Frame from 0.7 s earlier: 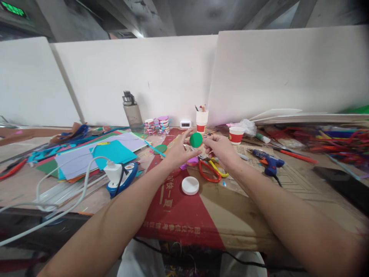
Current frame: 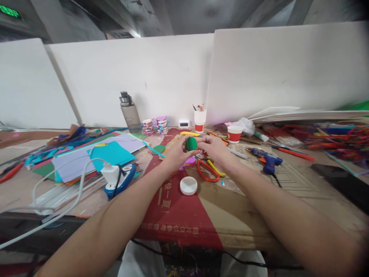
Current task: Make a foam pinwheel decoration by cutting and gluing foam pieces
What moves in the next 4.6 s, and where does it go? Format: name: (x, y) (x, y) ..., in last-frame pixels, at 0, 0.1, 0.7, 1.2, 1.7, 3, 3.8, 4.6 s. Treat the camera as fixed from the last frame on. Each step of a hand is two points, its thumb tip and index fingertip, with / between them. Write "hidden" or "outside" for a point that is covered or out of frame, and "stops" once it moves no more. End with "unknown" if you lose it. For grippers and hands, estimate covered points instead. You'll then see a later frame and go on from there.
green and orange foam disc: (191, 144) (192, 143) (188, 142) (189, 140) (194, 138) (173, 134) (176, 135) (178, 136)
left hand: (200, 152)/(195, 140) (196, 145)/(193, 137) (193, 146)/(188, 137) (194, 144)/(191, 141) (195, 142)/(193, 142) (171, 133)/(170, 131) (176, 135)/(173, 133) (178, 135)/(176, 133)
right hand: (197, 147)/(196, 145) (197, 145)/(197, 143) (196, 144)/(191, 149) (195, 143)/(194, 145) (193, 143)/(199, 143) (182, 166)/(179, 164) (180, 163)/(180, 164) (181, 160)/(185, 158)

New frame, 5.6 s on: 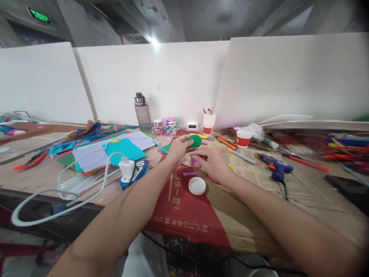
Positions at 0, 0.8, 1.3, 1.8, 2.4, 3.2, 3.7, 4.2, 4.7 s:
green and orange foam disc: (195, 141) (204, 151) (202, 150) (199, 146) (200, 147) (195, 142) (200, 145) (198, 140) (198, 141)
small purple foam strip: (195, 162) (206, 143) (218, 144) (217, 145) (213, 151) stops
blue hot glue gun: (277, 165) (277, 165) (277, 165) (277, 165) (277, 165) (279, 161) (280, 158) (284, 135) (265, 115)
left hand: (197, 141)/(196, 138) (210, 147)/(207, 148) (205, 148)/(204, 147) (207, 149)/(205, 146) (206, 147)/(204, 145) (205, 144)/(198, 142) (209, 148)/(203, 138) (205, 144)/(201, 137) (205, 146)/(200, 137)
right hand: (194, 156)/(188, 158) (207, 140)/(208, 142) (219, 146)/(219, 145) (217, 148)/(215, 148) (218, 149)/(218, 144) unknown

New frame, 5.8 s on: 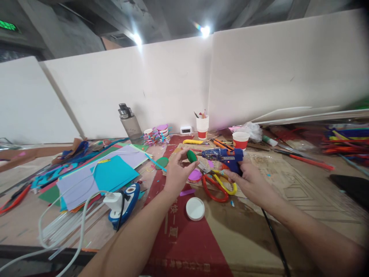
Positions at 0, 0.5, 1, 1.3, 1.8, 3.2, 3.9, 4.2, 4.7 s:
blue hot glue gun: (227, 157) (227, 159) (226, 162) (227, 162) (224, 165) (229, 158) (232, 156) (228, 158) (232, 155)
right hand: (224, 169)/(220, 159) (226, 169)/(220, 163) (226, 170)/(221, 161) (227, 171)/(221, 166) (230, 175)/(219, 164) (225, 169)/(221, 159) (227, 166)/(224, 156) stops

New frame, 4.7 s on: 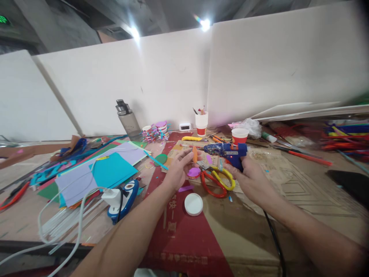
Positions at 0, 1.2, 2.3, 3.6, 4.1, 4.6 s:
green and orange foam disc: (195, 155) (195, 158) (197, 159) (188, 149) (191, 151) (190, 152)
blue hot glue gun: (229, 151) (228, 151) (233, 148) (278, 166) stops
left hand: (195, 154)/(196, 150) (190, 148)/(201, 155) (192, 151)/(202, 157) (181, 144)/(193, 146) (184, 146)/(195, 146) (183, 146)/(194, 145)
right hand: (225, 162)/(222, 155) (226, 162)/(224, 158) (229, 160)/(231, 158) (211, 156)/(212, 158) unknown

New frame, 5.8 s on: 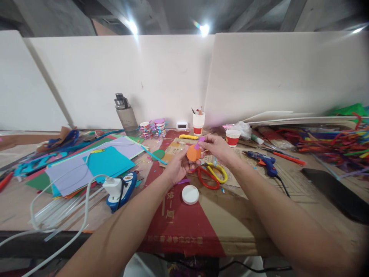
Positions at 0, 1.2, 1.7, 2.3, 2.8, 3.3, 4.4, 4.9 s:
green and orange foam disc: (194, 153) (193, 153) (191, 153) (186, 148) (187, 153) (187, 154) (196, 146) (191, 146)
purple foam disc: (191, 168) (191, 168) (191, 168) (191, 168) (191, 168) (191, 168) (189, 166) (184, 154)
left hand: (189, 146)/(198, 150) (190, 144)/(197, 150) (190, 145)/(195, 149) (194, 152)/(185, 141) (193, 149)/(191, 149) (192, 150)/(190, 151) (184, 162)/(185, 163) (180, 152)/(179, 147)
right hand: (194, 144)/(198, 144) (191, 149)/(196, 147) (191, 147)/(196, 147) (189, 151)/(194, 154) (193, 153)/(197, 155) (192, 152)/(195, 155) (201, 146)/(204, 149) (195, 146)/(198, 149)

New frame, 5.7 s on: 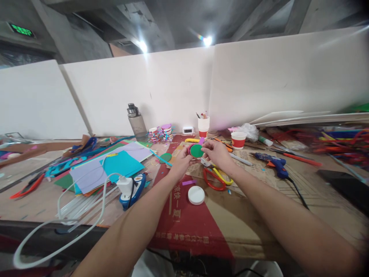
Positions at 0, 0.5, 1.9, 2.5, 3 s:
small purple foam strip: (202, 142) (201, 142) (198, 144) (197, 145) (188, 141)
left hand: (198, 155)/(197, 147) (197, 156)/(197, 147) (199, 152)/(199, 152) (199, 151)/(198, 152) (191, 148)/(191, 150)

